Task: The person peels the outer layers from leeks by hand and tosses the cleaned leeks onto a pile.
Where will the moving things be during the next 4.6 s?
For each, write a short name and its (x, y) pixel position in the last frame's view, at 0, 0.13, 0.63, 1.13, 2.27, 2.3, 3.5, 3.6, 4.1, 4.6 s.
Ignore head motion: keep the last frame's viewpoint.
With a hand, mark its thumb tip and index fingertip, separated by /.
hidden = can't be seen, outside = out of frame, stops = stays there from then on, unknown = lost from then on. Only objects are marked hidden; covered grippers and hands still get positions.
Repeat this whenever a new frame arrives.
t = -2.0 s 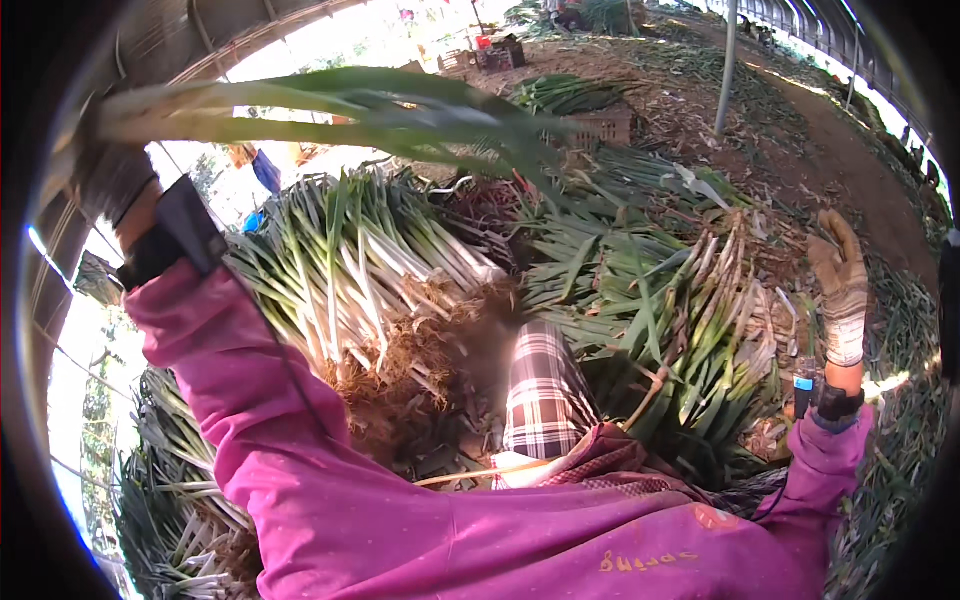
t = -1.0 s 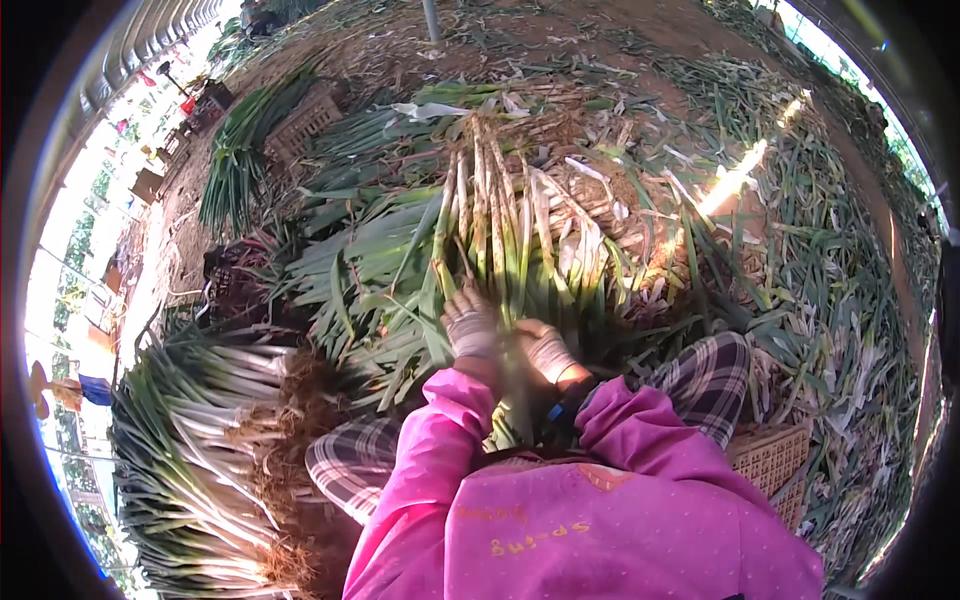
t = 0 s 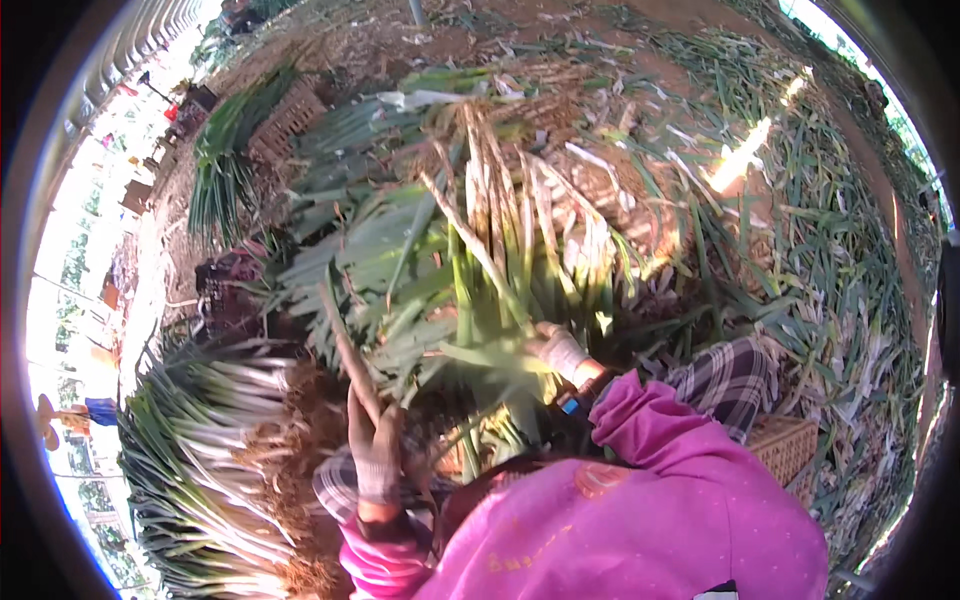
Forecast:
bunch of leeks with white stalks: (502, 288) (511, 295) (498, 303) (506, 306) (514, 335) (521, 323) (508, 303) (503, 297) (474, 288) (494, 297)
brown air nozzle on hose: (357, 372) (475, 413) (491, 424) (461, 272) (448, 325) (446, 314) (476, 420) (468, 413) (434, 368) (457, 360)
left hand: (403, 399)/(379, 366) (469, 438)/(445, 401) (495, 441)/(476, 411) (483, 287)/(468, 276) (468, 341)/(449, 322) (463, 333)/(442, 315) (491, 446)/(470, 415) (483, 436)/(457, 407) (461, 400)/(442, 381) (480, 389)/(453, 364)
right hand: (531, 333)/(526, 330) (518, 336)/(514, 335) (513, 338)/(515, 325) (521, 374)/(526, 352) (539, 376)/(535, 375) (538, 378)/(533, 378) (507, 343)/(504, 331) (500, 328)/(502, 322) (452, 338)/(444, 350) (496, 339)/(495, 334)

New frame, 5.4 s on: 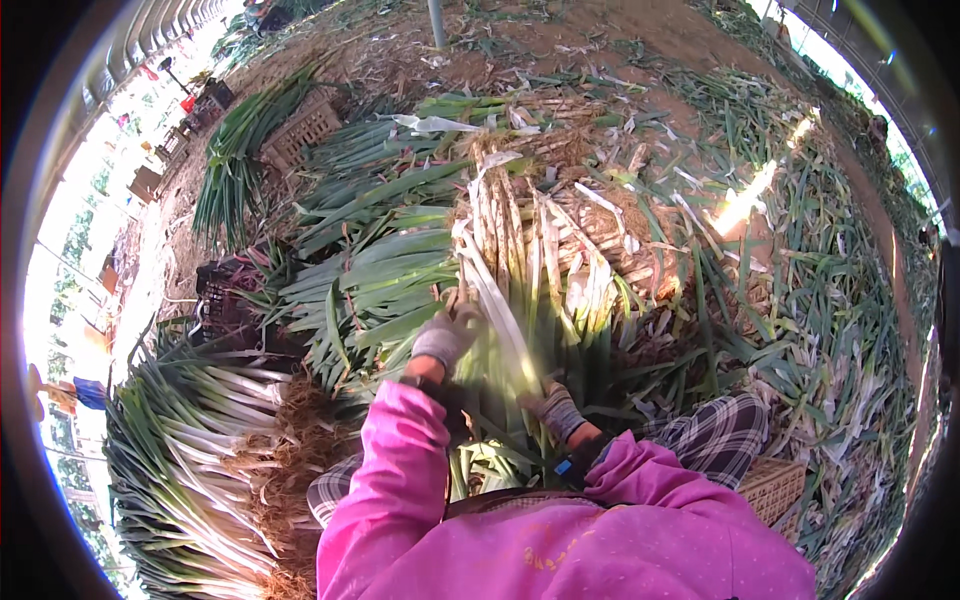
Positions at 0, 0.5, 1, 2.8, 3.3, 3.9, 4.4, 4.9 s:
bunch of leeks with white stalks: (513, 342) (524, 347) (518, 314) (654, 309) (498, 303) (534, 353) (542, 362) (594, 360)
brown air nozzle on hose: (458, 307) (478, 390) (438, 350) (469, 361) (458, 282) (474, 318) (478, 306) (475, 390)
left hand: (479, 324)/(454, 315) (479, 420)/(466, 385) (443, 381)/(430, 362) (478, 380)/(461, 362) (459, 295)/(448, 279) (484, 343)/(470, 321) (495, 327)/(494, 314) (480, 408)/(462, 382)
right hand: (519, 395)/(524, 382) (525, 401)/(519, 398) (488, 337)/(491, 334) (633, 322)/(634, 317) (468, 336)/(482, 327) (527, 422)/(535, 407) (539, 429)/(545, 414) (559, 406)/(551, 384)

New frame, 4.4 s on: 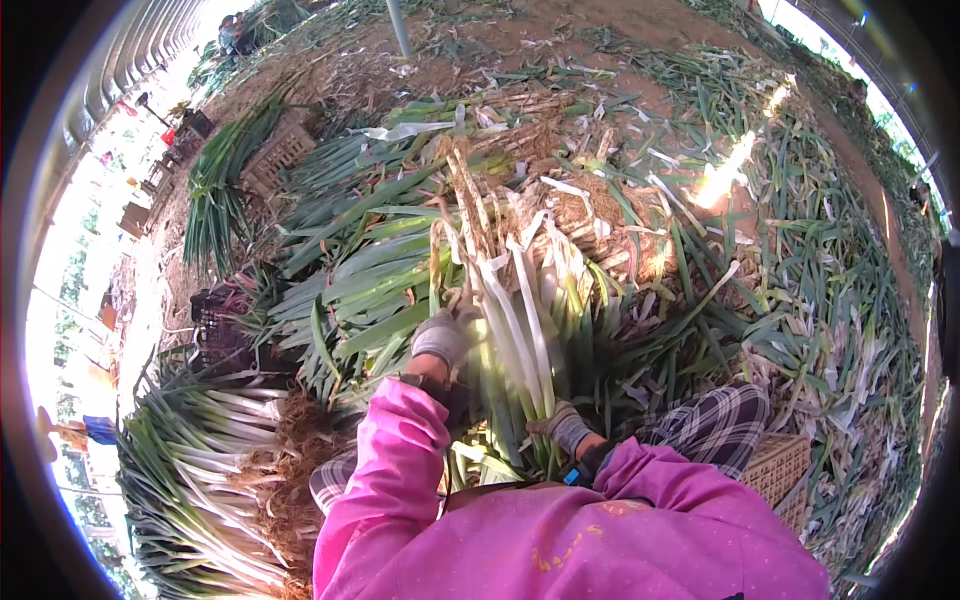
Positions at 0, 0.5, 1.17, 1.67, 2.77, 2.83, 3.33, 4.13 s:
bunch of leeks with white stalks: (525, 357) (571, 350) (513, 352) (527, 353) (538, 366) stops
brown air nozzle on hose: (454, 307) (459, 389) (459, 380) (465, 360) (473, 460) (470, 462) (452, 351) (426, 327)
left hand: (472, 325)/(471, 313) (465, 406)/(447, 382) (454, 402)/(433, 383) (461, 385)/(441, 363) (474, 497)/(464, 466) (475, 500)/(462, 469) (482, 365)/(469, 339) (457, 320)/(458, 309)
right hand: (527, 422)/(532, 408) (539, 398)/(530, 377) (486, 385)/(489, 383) (499, 398)/(503, 392) (504, 406)/(503, 404) (504, 403)/(502, 403) (522, 407)/(523, 399) (505, 428)/(506, 417)

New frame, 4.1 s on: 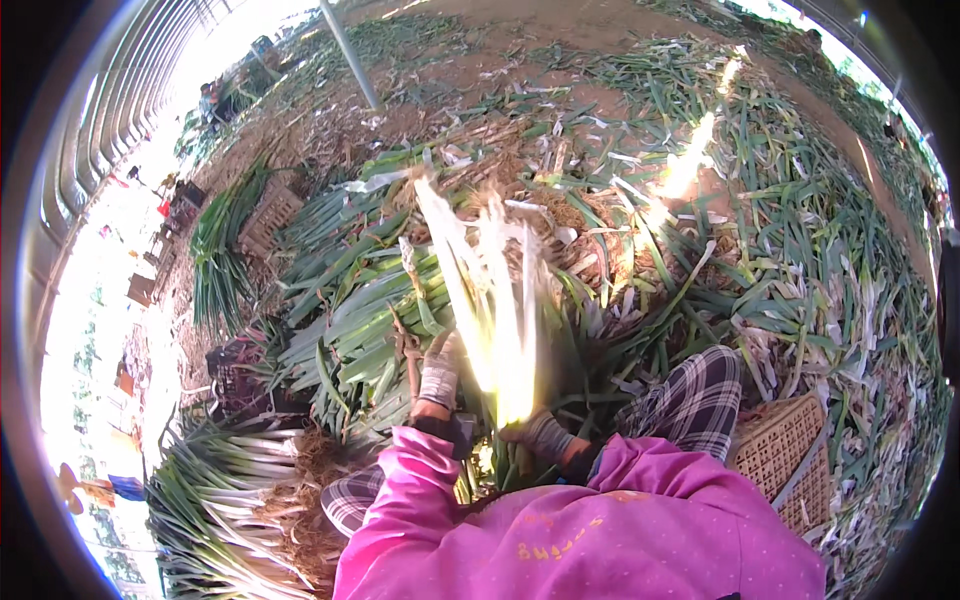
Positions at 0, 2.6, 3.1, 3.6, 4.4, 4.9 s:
bunch of leeks with white stalks: (510, 367) (533, 337) (552, 343) (560, 334) (574, 336) (528, 329)
left hand: (435, 341)/(436, 332) (523, 352)/(522, 355) (545, 387)/(526, 371) (547, 388)/(532, 368) (574, 373)/(580, 346) (583, 331)/(554, 251)
right hand: (491, 433)/(492, 424) (823, 229)/(832, 229) (577, 298)/(580, 288) (745, 206)/(752, 190) (607, 263)/(576, 232) (469, 212)/(455, 183)

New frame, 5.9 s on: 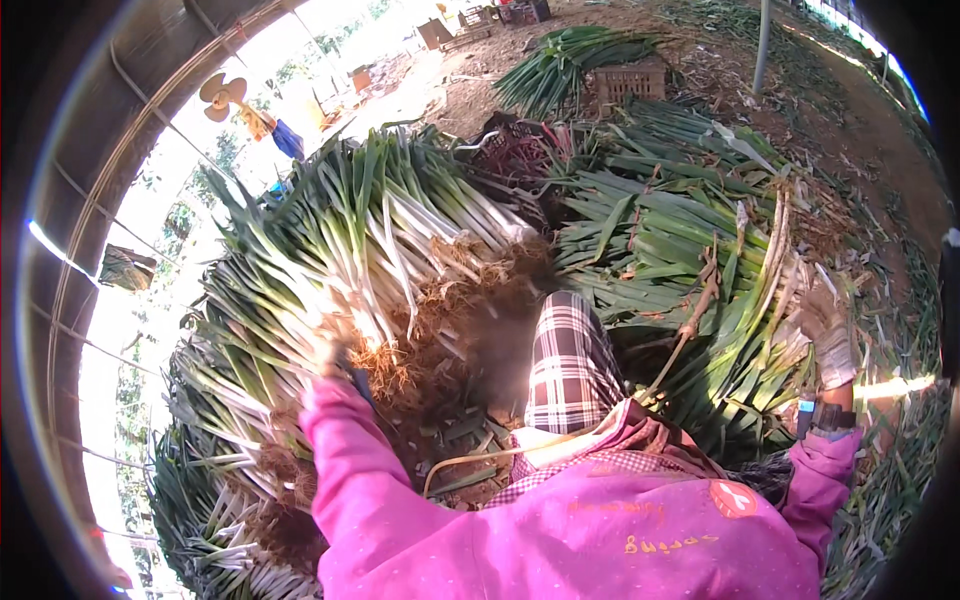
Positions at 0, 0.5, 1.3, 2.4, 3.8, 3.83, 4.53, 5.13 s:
bunch of leeks with white stalks: hidden (781, 326) (739, 345) (751, 350) (734, 335) (734, 336) (740, 358) (747, 359)
brown air nozzle on hose: (703, 300) (703, 300) (727, 339) (770, 306) (726, 319) (726, 320) (750, 288) (759, 281)
left hand: (332, 334)/(333, 322) (661, 316)/(665, 281) (723, 379)/(723, 339) (768, 319)/(755, 306) (714, 341)/(714, 314) (712, 341)/(714, 313) (751, 309)/(735, 290) (757, 297)/(761, 285)
right hand: (805, 311)/(808, 294) (786, 351)/(781, 354) (739, 362)/(741, 362) (733, 376)/(739, 378) (713, 341)/(703, 338) (712, 346)/(704, 344) (711, 408)/(720, 401) (717, 414)/(727, 408)

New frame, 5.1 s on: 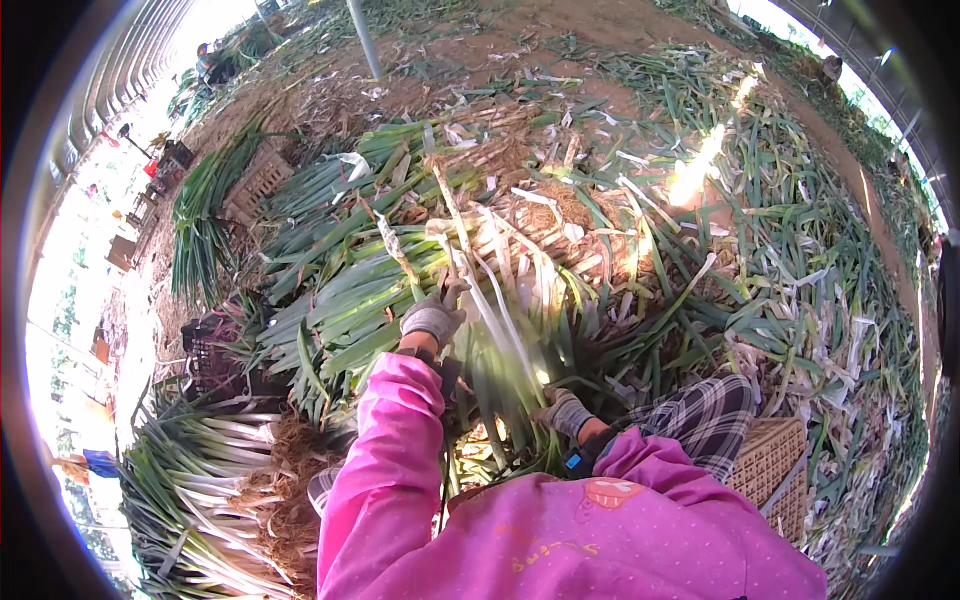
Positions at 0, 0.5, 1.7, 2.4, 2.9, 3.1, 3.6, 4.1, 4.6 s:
bunch of leeks with white stalks: (513, 345) (518, 343) (492, 316) (523, 346) (527, 345) (523, 344) (529, 340) (528, 337) (536, 341)
brown air nozzle on hose: (449, 292) (462, 414) (465, 392) (473, 316) (481, 354) (484, 351) (477, 301) (473, 287) (479, 291)
left hand: (459, 310)/(456, 289) (480, 445)/(452, 409) (476, 421)/(449, 393) (493, 335)/(466, 317) (492, 383)/(473, 354) (498, 372)/(476, 342) (494, 327)/(471, 319) (487, 302)/(463, 308) (479, 314)/(460, 309)
right hand: (533, 413)/(540, 393) (522, 395)/(518, 368) (495, 336)/(483, 339) (514, 386)/(524, 370) (521, 394)/(532, 376) (518, 397)/(529, 378) (527, 400)/(537, 376) (532, 394)/(535, 381) (538, 399)/(541, 389)

